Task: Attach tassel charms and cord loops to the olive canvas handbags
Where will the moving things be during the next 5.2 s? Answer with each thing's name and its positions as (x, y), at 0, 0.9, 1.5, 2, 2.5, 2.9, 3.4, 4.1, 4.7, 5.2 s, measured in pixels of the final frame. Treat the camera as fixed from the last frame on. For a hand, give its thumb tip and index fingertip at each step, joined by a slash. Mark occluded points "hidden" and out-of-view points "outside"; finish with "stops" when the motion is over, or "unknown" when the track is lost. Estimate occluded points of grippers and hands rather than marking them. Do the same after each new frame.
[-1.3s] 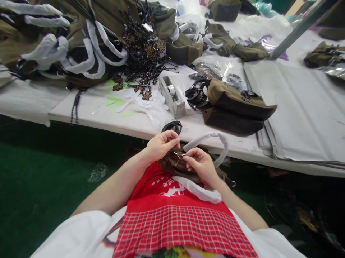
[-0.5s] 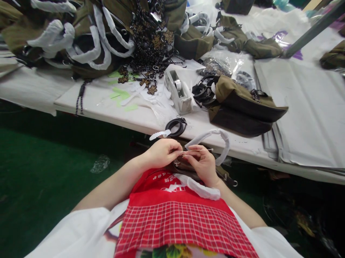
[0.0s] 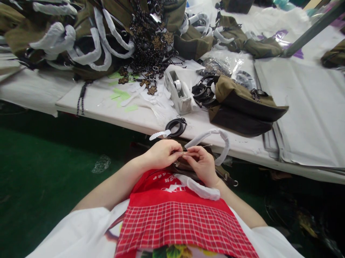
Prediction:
olive handbag with white-wrapped handles: (196, 171) (196, 164) (204, 163) (201, 162) (201, 154) (191, 148) (191, 150) (184, 144) (187, 145) (187, 144)
coiled black strap: (176, 127) (173, 128) (185, 159) (196, 166) hidden hidden hidden hidden hidden hidden
white tag on a cord loop: (160, 135) (159, 134) (172, 143) (187, 145) hidden hidden hidden hidden hidden hidden
left hand: (182, 154)/(179, 159) (168, 173)/(175, 171) (177, 166)/(181, 163) (178, 171)/(177, 172) (182, 160)/(181, 160) (173, 129)/(171, 127) (176, 142)/(174, 146) (208, 166)/(198, 171) (187, 155)/(182, 164) (156, 149)/(157, 158)
right hand: (185, 157)/(187, 152) (181, 134)/(175, 131) (185, 153)/(192, 160) (203, 150)/(203, 161) (191, 146)/(196, 153) (215, 110)/(211, 112) (182, 139)/(180, 141) (209, 166)/(204, 167) (193, 161)/(191, 168) (139, 67)/(139, 74)

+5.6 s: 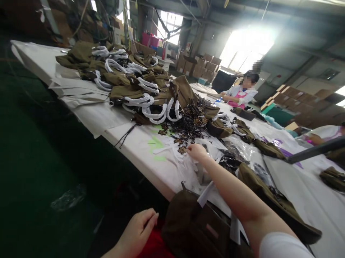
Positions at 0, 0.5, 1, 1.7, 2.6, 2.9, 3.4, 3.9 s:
brown and black charm with key ring: hidden (182, 144) (216, 252) outside outside outside outside (248, 249)
left hand: (159, 214)/(154, 229) (151, 209)/(147, 224) (182, 208)/(184, 208) outside/(216, 256) outside outside (239, 244)/(235, 230) (252, 238)/(246, 237)
right hand: (187, 150)/(187, 152) (188, 139)/(188, 140) (225, 224)/(226, 224) (232, 255)/(226, 249) outside outside outside (246, 244)/(245, 252)

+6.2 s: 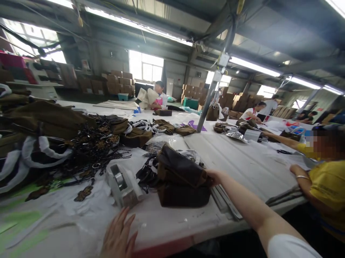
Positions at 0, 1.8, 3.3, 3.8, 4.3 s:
olive handbag with white-wrapped handles: (181, 163) (192, 98) (180, 124) stops
stack of olive handbags: (183, 188) (192, 115) (187, 133) stops
olive handbag with white-wrapped handles: (49, 125) (49, 125) hidden (29, 171) outside
right hand: (197, 171)/(201, 175) (198, 113)/(197, 121) unknown

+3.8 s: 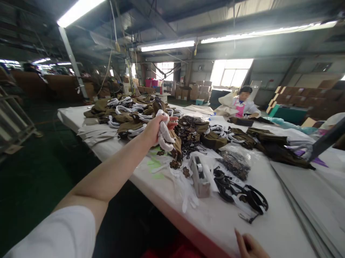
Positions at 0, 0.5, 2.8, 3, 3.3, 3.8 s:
olive handbag with white-wrapped handles: (170, 140) outside hidden outside outside outside
left hand: (166, 118)/(172, 119) outside (151, 185)/(150, 193) (137, 175)/(134, 184) outside/(196, 247) outside

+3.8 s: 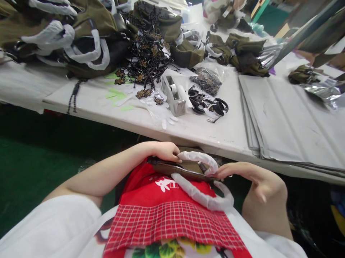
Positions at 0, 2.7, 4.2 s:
olive handbag with white-wrapped handles: (186, 169) hidden (183, 157)
right hand: (252, 196)/(216, 173) (135, 128)/(142, 130) (121, 98)/(122, 99)

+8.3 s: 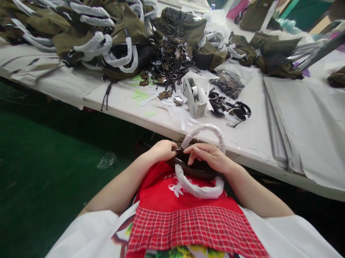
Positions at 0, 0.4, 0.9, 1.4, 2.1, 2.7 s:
olive handbag with white-wrapped handles: (197, 163) (206, 158) (203, 161) (212, 161) stops
left hand: (177, 154)/(178, 154) (185, 142)/(189, 145) (193, 142)/(193, 144) (193, 146)/(197, 145) (199, 148)/(200, 152) (197, 147)/(199, 152)
right hand: (194, 151)/(184, 155) (203, 156)/(195, 157) (198, 154)/(196, 159) (198, 151)/(201, 160) (204, 145)/(210, 160) (201, 157)/(212, 167)

